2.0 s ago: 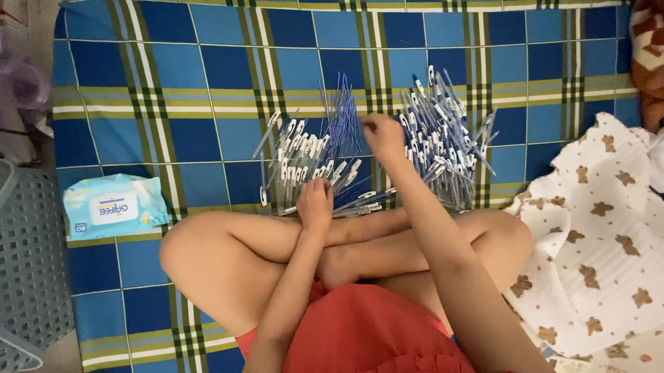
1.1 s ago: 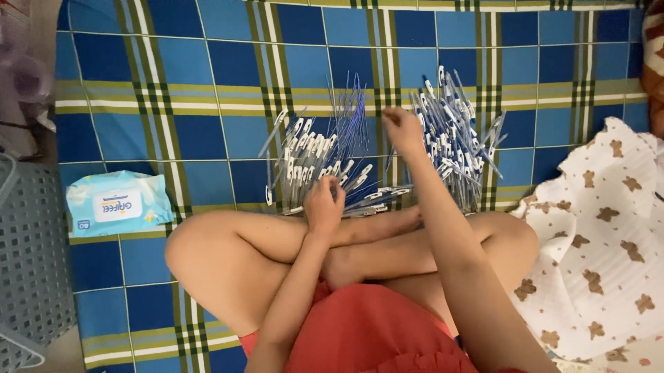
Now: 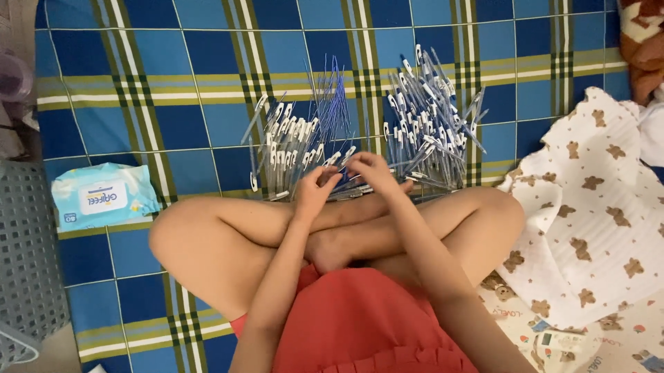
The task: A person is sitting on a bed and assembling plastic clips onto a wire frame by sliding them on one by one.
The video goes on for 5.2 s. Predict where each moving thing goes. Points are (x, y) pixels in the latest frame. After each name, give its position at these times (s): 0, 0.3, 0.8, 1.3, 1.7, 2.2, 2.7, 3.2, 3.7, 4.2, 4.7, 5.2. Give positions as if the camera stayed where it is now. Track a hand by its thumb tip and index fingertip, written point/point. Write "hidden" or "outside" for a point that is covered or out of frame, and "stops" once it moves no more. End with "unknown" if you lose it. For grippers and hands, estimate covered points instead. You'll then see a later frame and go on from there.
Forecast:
clear pen barrel with white clip: (331, 176) (331, 177) (328, 171) (335, 171) (335, 171) (336, 169) (340, 165) (341, 167) (340, 167) (338, 163) hidden hidden
thin blue pen refill: (345, 166) (339, 173) (339, 168) (353, 157) (353, 157) (350, 157) (350, 154) hidden hidden hidden (350, 154) (354, 154)
left hand: (342, 175)/(337, 170) (340, 178)/(339, 175) (331, 170)/(335, 170) (339, 171)/(342, 170) (341, 171)/(343, 173) (340, 171)/(342, 173) (336, 170)/(338, 166) (337, 172)/(340, 161) (337, 173)/(341, 161) (321, 163)/(322, 162) (327, 166)/(329, 163) (332, 171)/(334, 166)
right hand: (348, 163)/(345, 164) (335, 174)/(335, 172) (341, 170)/(340, 166) (357, 156)/(357, 151) (362, 151)/(365, 150) (359, 153)/(363, 150) (355, 155)/(351, 150) (361, 155)/(361, 156) (347, 156)/(335, 149) (353, 165)/(349, 165) (357, 156)/(354, 153) (363, 155)/(361, 151)

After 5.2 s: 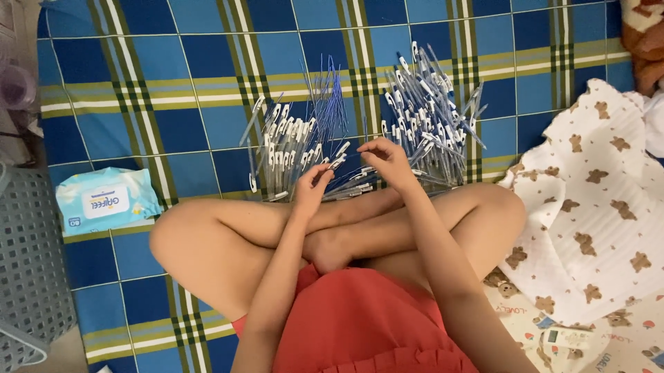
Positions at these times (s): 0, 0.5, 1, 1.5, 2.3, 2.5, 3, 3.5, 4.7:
clear pen barrel with white clip: (333, 164) (334, 164) (341, 168) (396, 115) hidden hidden hidden hidden hidden
clear pen barrel with white clip: hidden hidden hidden hidden (321, 162) (321, 162) (333, 162) stops
thin blue pen refill: hidden hidden hidden hidden (346, 169) (345, 169) (359, 140) (357, 145) (362, 152)
right hand: (361, 154)/(359, 150) (362, 156)/(358, 151) (356, 151)/(352, 146) (385, 132)/(385, 114) (349, 173)/(348, 173) (350, 175)/(351, 173) (370, 142)/(364, 141) (369, 137)/(367, 141) (364, 166)/(361, 146)

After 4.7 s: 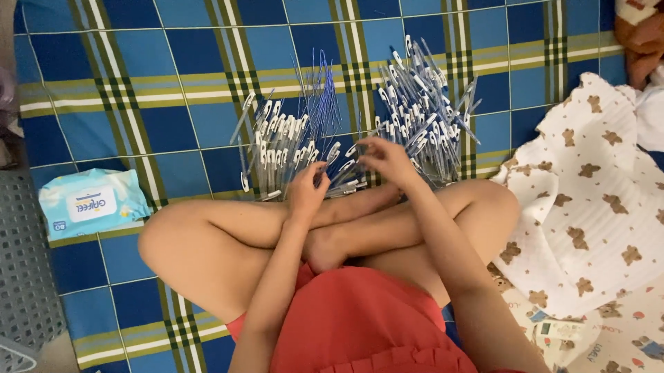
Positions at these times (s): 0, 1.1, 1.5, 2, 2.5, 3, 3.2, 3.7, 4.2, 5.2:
clear pen barrel with white clip: (330, 159) (345, 161) (345, 161) (408, 107) hidden hidden hidden hidden hidden hidden
clear pen barrel with white clip: hidden hidden hidden hidden (309, 152) (315, 160) (313, 157) (321, 160) (322, 161) (310, 153)
thin blue pen refill: hidden hidden hidden hidden hidden (329, 129) (330, 129) (343, 127) (345, 127) (318, 130)
left hand: (325, 173)/(325, 164) (333, 178)/(336, 171) (333, 179)/(337, 171) (330, 174)/(331, 164) (320, 159)/(317, 155) (317, 163)/(310, 165) (316, 164)/(309, 161) (320, 163)/(318, 160) (320, 165)/(319, 161) (311, 158)/(308, 152)
right hand: (358, 162)/(355, 142) (367, 138)/(362, 133) (355, 149)/(352, 145) (402, 117)/(404, 97) (356, 131)/(353, 123) (326, 138)/(331, 126) (328, 139)/(332, 124) (337, 135)/(350, 114) (338, 139)/(352, 110) (318, 130)/(317, 128)

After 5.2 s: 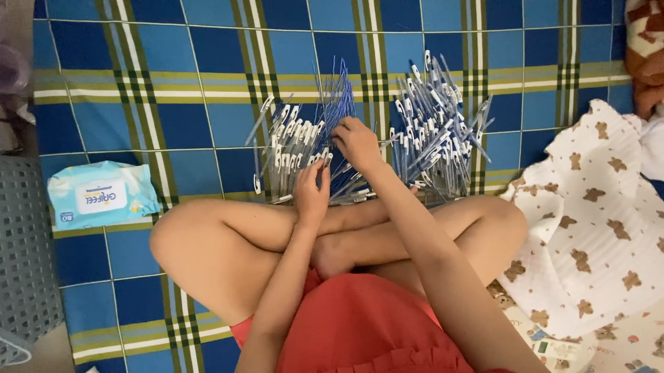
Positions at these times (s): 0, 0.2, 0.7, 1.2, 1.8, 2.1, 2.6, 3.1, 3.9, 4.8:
clear pen barrel with white clip: (326, 160) (332, 161) (340, 167) (347, 168) (347, 171) (416, 131) hidden hidden hidden hidden
thin blue pen refill: (334, 137) (346, 145) (358, 159) (362, 159) (352, 165) hidden hidden hidden hidden hidden
thin blue pen refill: hidden hidden hidden hidden hidden hidden hidden (368, 137) (375, 156) (376, 160)
left hand: (327, 165)/(324, 158) (330, 166)/(328, 160) (337, 172)/(337, 165) (340, 173)/(341, 166) (347, 178)/(349, 174) (350, 185)/(350, 170) (346, 184)/(341, 173) (340, 184)/(336, 178) (325, 170)/(327, 167) (327, 166)/(326, 160)
right hand: (335, 137)/(333, 135) (353, 141)/(349, 131) (363, 161)/(362, 152) (368, 154)/(364, 152) (349, 170)/(346, 154) (407, 140)/(413, 121) (399, 150)/(399, 147) (368, 145)/(372, 134) (381, 150)/(383, 143) (382, 145)/(383, 141)

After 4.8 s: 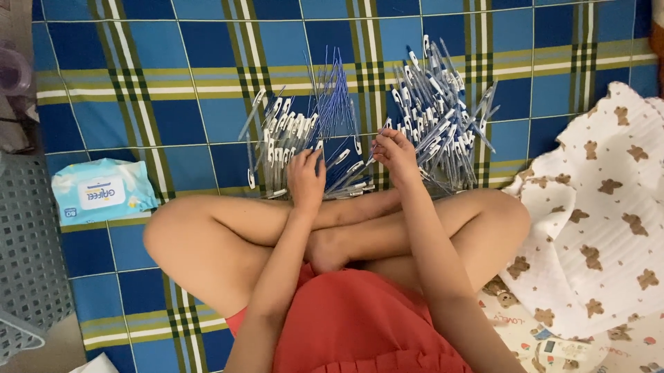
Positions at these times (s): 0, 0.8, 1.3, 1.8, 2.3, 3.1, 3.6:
clear pen barrel with white clip: hidden (293, 104) (329, 174) (330, 173) (334, 173) hidden hidden
thin blue pen refill: (372, 150) (371, 140) (346, 159) (344, 160) (340, 164) (377, 147) (394, 143)
left hand: (321, 157)/(320, 151) (316, 101)/(310, 104) (334, 179)/(331, 179) (334, 178)/(330, 180) (336, 178)/(332, 178) (346, 187)/(343, 188) (339, 177)/(339, 172)
right hand: (378, 135)/(380, 131) (373, 137)/(377, 135) (352, 151)/(356, 145) (348, 158)/(352, 150) (340, 167)/(342, 161) (374, 146)/(394, 121) (394, 140)/(419, 120)

